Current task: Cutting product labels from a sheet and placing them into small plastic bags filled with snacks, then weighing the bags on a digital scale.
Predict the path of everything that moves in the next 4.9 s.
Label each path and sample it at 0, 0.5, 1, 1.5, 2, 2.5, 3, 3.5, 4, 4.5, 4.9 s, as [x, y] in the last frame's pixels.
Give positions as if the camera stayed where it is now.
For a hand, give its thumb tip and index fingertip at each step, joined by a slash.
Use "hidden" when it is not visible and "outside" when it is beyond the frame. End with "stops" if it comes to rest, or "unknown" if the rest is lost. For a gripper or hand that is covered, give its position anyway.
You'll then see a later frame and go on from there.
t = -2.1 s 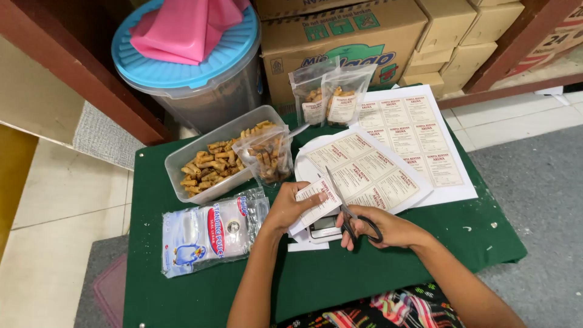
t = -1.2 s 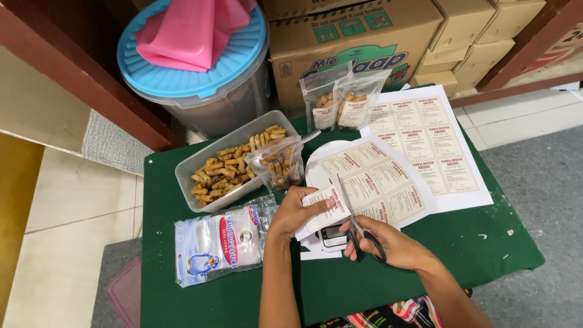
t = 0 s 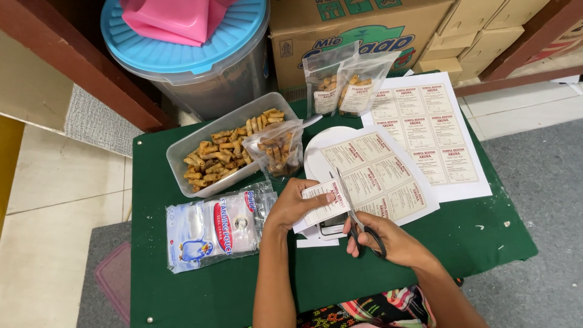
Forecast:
black-handled scissors: [353, 217] [353, 217] [353, 217] [354, 217] [354, 216] [354, 217] [357, 225] [352, 226] stops
single product label: [322, 203] [322, 204] [323, 204] [324, 204] [324, 205] [324, 205] [326, 217] [323, 222] stops
left hand: [335, 197]/[337, 196] [335, 198]/[336, 196] [335, 200]/[335, 201] [336, 200]/[336, 201] [337, 200]/[335, 204] [336, 201]/[337, 203] [329, 193]/[325, 193] [333, 194]/[329, 204] [334, 197]/[329, 208] stops
right hand: [360, 236]/[346, 234] [356, 236]/[347, 234] [359, 237]/[343, 231] [352, 234]/[347, 233] [360, 235]/[340, 228] [354, 234]/[346, 231] [349, 241]/[347, 236] [351, 243]/[341, 237] [353, 248]/[339, 237] [351, 248]/[340, 239] [348, 246]/[344, 243]

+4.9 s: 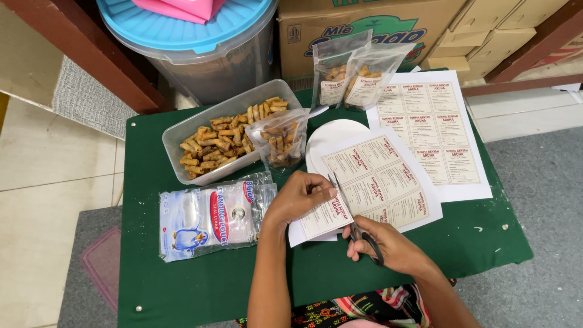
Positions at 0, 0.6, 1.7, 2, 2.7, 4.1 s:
black-handled scissors: [353, 225] [351, 224] [350, 223] [350, 222] [371, 202] [534, 167]
partly cut label sheet: [377, 180] [377, 181] [375, 180] [375, 180] [379, 179] [444, 150]
single product label: [322, 218] [322, 217] [321, 217] [321, 218] [323, 210] [406, 184]
left hand: [338, 191]/[329, 203] [337, 192]/[332, 203] [336, 191]/[333, 204] [337, 191]/[333, 202] [333, 181]/[332, 188] [401, 152]/[405, 158]
right hand: [350, 241]/[345, 238] [350, 244]/[341, 234] [352, 243]/[346, 241] [346, 239]/[342, 236] [365, 219]/[360, 218] [504, 166]/[523, 163]

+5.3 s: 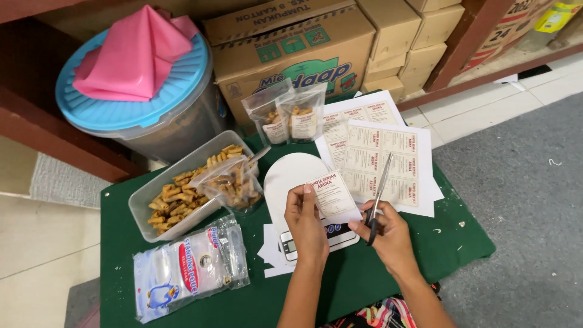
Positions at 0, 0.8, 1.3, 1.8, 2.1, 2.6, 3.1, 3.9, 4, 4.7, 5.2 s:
black-handled scissors: [374, 206] [328, 187] [301, 230] [295, 246] [290, 244] [283, 239] stops
single product label: [334, 198] [279, 207] [255, 219] [256, 221] [257, 222] [255, 220] [255, 219] [255, 219] [256, 219] [256, 220] [249, 221]
left hand: [307, 187]/[313, 191] [289, 214]/[285, 218] [264, 214]/[259, 204] [270, 216]/[265, 203] [270, 221]/[267, 208] [274, 218]/[258, 206] [274, 217]/[258, 204] [272, 215]/[257, 202] [273, 215]/[258, 203] [273, 214]/[257, 202] [261, 216]/[265, 213]
right hand: [351, 224]/[361, 212] [306, 212]/[317, 192] [304, 260]/[291, 240] [297, 272]/[286, 261] [292, 267]/[282, 258] [282, 262]/[276, 250] [283, 263]/[277, 251] [283, 261]/[278, 254] [283, 260]/[278, 254] [284, 259]/[279, 252] [280, 258]/[283, 258]

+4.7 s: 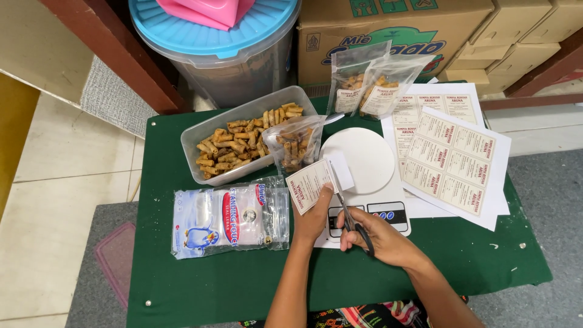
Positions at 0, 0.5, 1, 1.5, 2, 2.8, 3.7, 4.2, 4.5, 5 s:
single product label: [312, 186] [312, 186] [312, 186] [317, 189] [318, 189] [324, 190] stops
left hand: [335, 185]/[315, 168] [328, 183]/[330, 182] [327, 184]/[330, 181] [334, 188]/[328, 199] [335, 188]/[333, 192] [338, 185]/[333, 201] [341, 187]/[337, 200] [342, 187]/[339, 206] [342, 186]/[338, 209] [293, 184]/[320, 195]
right hand: [342, 233]/[333, 225] [341, 231]/[340, 232] [342, 230]/[340, 231] [348, 231]/[340, 227] [345, 229]/[341, 229] [355, 229]/[339, 227] [355, 232]/[334, 221] [354, 228]/[341, 225] [352, 226]/[340, 226] [351, 224]/[349, 226]

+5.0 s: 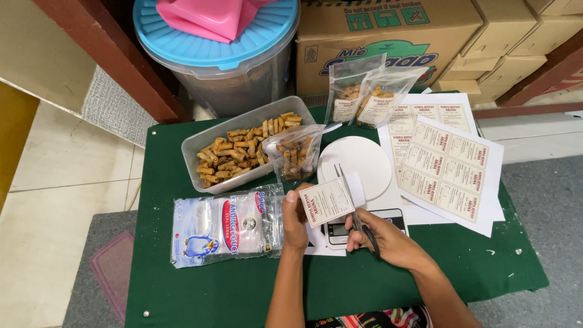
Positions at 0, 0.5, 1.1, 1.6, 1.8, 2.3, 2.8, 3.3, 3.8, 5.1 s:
black-handled scissors: [354, 214] [356, 219] [353, 218] [352, 218] [349, 218] [344, 222] [341, 226] [321, 229] [350, 190] [346, 216]
single product label: [326, 201] [328, 208] [327, 207] [326, 209] [324, 213] [319, 215] [317, 221] [295, 225] [301, 205] [297, 199]
left hand: [294, 192]/[320, 202] [336, 199]/[328, 216] [334, 198]/[323, 216] [333, 200]/[323, 218] [331, 204]/[323, 220] [325, 207]/[320, 222] [323, 212]/[315, 229] [299, 215]/[291, 232] [308, 197]/[308, 197] [301, 192]/[301, 197]
right hand: [351, 231]/[349, 233] [358, 241]/[343, 231] [350, 235]/[345, 235] [351, 242]/[339, 227] [351, 243]/[338, 233] [341, 242]/[336, 239] [342, 251]/[324, 230] [314, 243]/[302, 237] [329, 212]/[335, 196] [353, 240]/[333, 228]

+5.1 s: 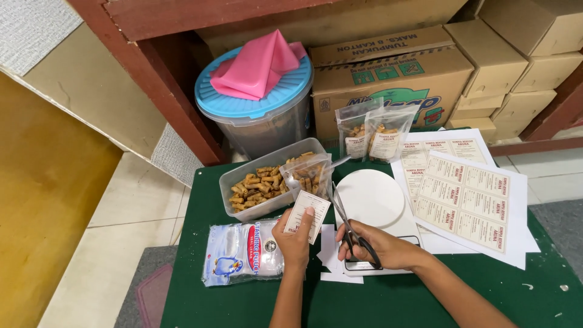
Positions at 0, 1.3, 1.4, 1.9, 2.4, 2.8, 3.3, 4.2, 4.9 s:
black-handled scissors: [348, 229] [339, 232] stops
right hand: [353, 248]/[338, 243] [335, 253]/[331, 246] [335, 252]/[331, 245] [335, 251]/[333, 247] [334, 252]/[331, 247] [331, 253]/[330, 247] stops

